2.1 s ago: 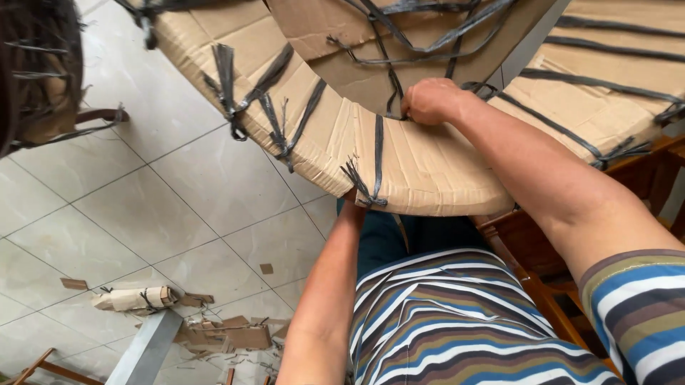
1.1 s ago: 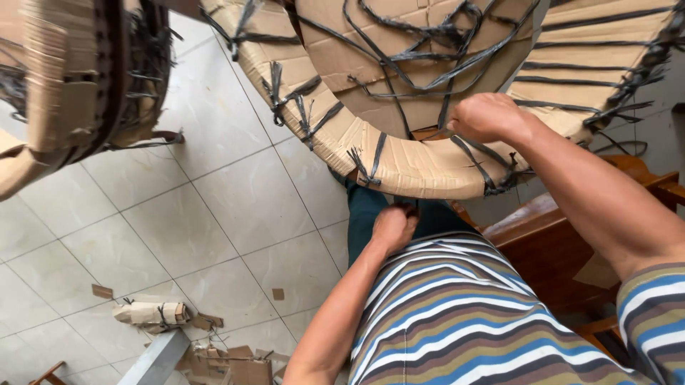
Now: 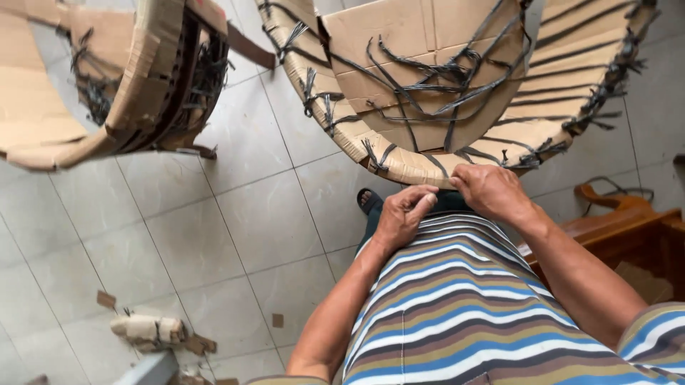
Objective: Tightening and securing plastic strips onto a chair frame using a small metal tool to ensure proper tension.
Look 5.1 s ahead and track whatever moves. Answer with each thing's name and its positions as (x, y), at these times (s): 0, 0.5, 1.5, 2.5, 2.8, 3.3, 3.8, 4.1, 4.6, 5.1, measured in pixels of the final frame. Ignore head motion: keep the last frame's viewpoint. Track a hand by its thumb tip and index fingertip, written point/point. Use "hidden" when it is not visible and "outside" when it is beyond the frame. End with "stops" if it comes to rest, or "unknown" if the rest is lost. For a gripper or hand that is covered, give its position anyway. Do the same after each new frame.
black plastic strip: (439, 168) (446, 172) (442, 176) (431, 187) (432, 189) (435, 187) (436, 191) (438, 188) (440, 175) (432, 179)
left hand: (433, 197)/(436, 201) (452, 186)/(454, 181) (437, 182)/(438, 187) (416, 178)/(425, 186) (427, 189)/(420, 183) (439, 195)/(432, 200) (434, 202)/(431, 203) (431, 211)/(432, 213) (435, 181)/(431, 174) (436, 176)/(437, 175)
right hand: (454, 183)/(460, 186) (454, 182)/(461, 182) (457, 172)/(453, 168) (436, 194)/(441, 193) (437, 188)/(438, 186) (436, 187)/(437, 190) (438, 186)/(436, 185) (442, 172)/(444, 170) (453, 173)/(456, 171) (437, 178)/(429, 177)

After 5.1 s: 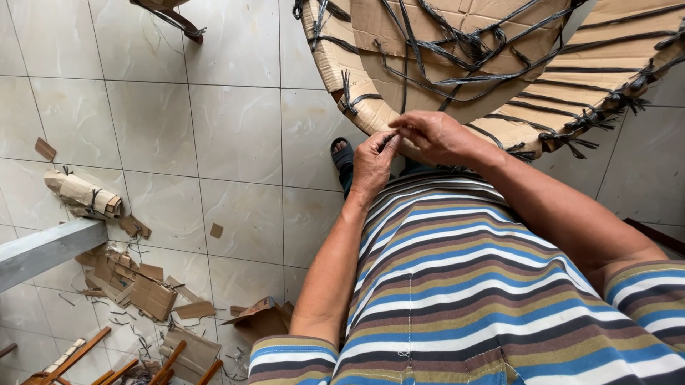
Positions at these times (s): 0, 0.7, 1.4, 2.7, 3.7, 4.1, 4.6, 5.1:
black plastic strip: (437, 92) (437, 92) (437, 92) (437, 92) (437, 92) (437, 92) (437, 92) (428, 81)
left hand: (400, 132)/(403, 133) (385, 130)/(382, 124) (391, 145)/(380, 119) (390, 139)/(387, 134) (374, 113)/(372, 107) (381, 77)/(377, 81) (377, 65)/(375, 72) (379, 74)/(376, 74)
right hand: (398, 132)/(392, 129) (394, 137)/(398, 135) (396, 134)/(391, 131) (392, 131)/(394, 136) (446, 103)/(443, 104) (446, 87)/(445, 89) (424, 105)/(422, 97) (433, 72)/(426, 71)

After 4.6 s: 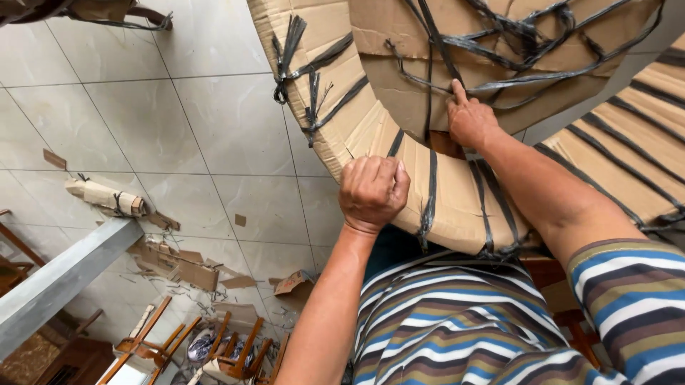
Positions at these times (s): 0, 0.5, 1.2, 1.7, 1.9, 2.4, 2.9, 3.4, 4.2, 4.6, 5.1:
black plastic strip: (441, 89) (459, 95) (431, 100) (394, 102) (395, 110) (396, 103) (389, 129) (358, 153) (335, 158) (323, 157) (324, 152)
left hand: (396, 160)/(394, 165) (399, 168)/(396, 167) (352, 176)/(356, 175) (361, 131)/(372, 128) (364, 116)/(379, 114) (323, 119)/(326, 123) (318, 168)/(325, 169) (350, 167)/(357, 157) (321, 157)/(329, 165) (314, 143)/(325, 150) (313, 153)/(313, 142)
right hand: (453, 115)/(450, 100) (466, 92)/(457, 88) (438, 106)/(429, 98) (387, 107)/(380, 110) (375, 109)/(374, 116) (408, 101)/(412, 103) (430, 149)/(434, 149) (357, 183)/(368, 180) (331, 177)/(324, 157) (320, 181)/(321, 181) (332, 182)/(337, 184)

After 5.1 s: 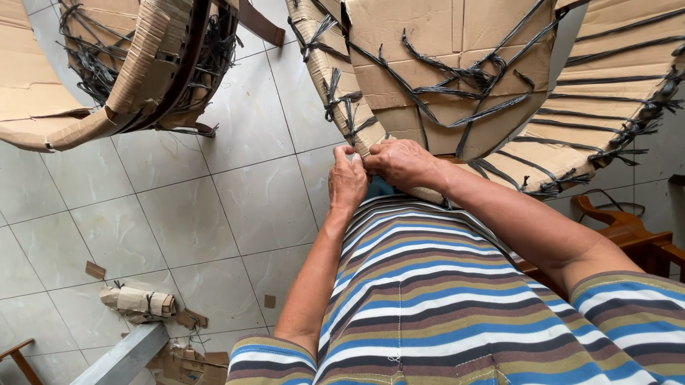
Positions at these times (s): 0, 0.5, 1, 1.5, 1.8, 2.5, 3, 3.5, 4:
black plastic strip: (361, 158) (374, 168) (374, 161) (382, 150) (375, 158) (369, 154) (365, 148) (366, 152) (373, 158)
left hand: (354, 156)/(352, 151) (372, 173)/(366, 171) (363, 176)/(358, 179) (372, 154)/(377, 156) (379, 156)/(377, 154) (370, 152)/(369, 153) (371, 160)/(357, 143) (367, 166)/(359, 145) (369, 160)/(370, 158)
right hand: (372, 169)/(376, 171) (371, 163)/(375, 166) (385, 151)/(389, 152) (389, 155)/(393, 154) (372, 156)/(378, 157) (375, 155)/(375, 151) (374, 151)/(372, 147) (374, 158)/(373, 157) (374, 157)/(373, 162)

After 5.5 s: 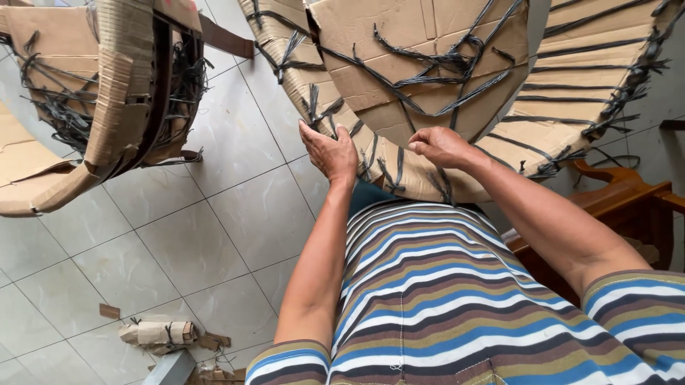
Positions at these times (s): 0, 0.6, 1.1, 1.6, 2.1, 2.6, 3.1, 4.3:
black plastic strip: (435, 114) (431, 113) (415, 96) (378, 170) (313, 173) (341, 158) (334, 150) (355, 57)
left hand: (340, 130)/(298, 121) (331, 131)/(294, 126) (335, 128)/(299, 123) (388, 161)/(383, 142) (247, 183)/(257, 198) (249, 227)/(245, 248) (217, 240)/(225, 257) (245, 128)/(243, 147)
right hand: (409, 145)/(408, 143) (421, 135)/(416, 124) (422, 111)/(417, 108) (386, 177)/(376, 171) (395, 159)/(392, 172) (471, 40)/(463, 65) (471, 42)/(478, 32) (388, 93)/(383, 99)

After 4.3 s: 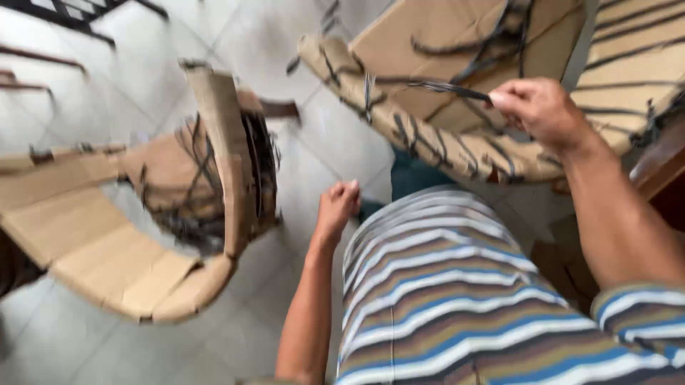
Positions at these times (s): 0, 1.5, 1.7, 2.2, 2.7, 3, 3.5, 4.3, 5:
black plastic strip: (449, 89) (407, 116) (419, 101) (419, 91) (370, 113) (370, 124) (373, 124) stops
left hand: (357, 189)/(359, 205) (378, 149)/(379, 160) (363, 151)/(365, 163) (335, 173)/(337, 189) (366, 138)/(372, 134) (385, 143)/(383, 132) (383, 128)/(386, 128) (372, 124)/(376, 126) (375, 125)/(377, 128)
right hand: (492, 106)/(486, 113) (410, 113)/(410, 118) (432, 85)/(437, 95) (461, 77)/(460, 86) (401, 112)/(394, 104) (381, 139)/(377, 133) (386, 119)/(373, 121) (383, 123)/(373, 111) (382, 134)/(386, 133)

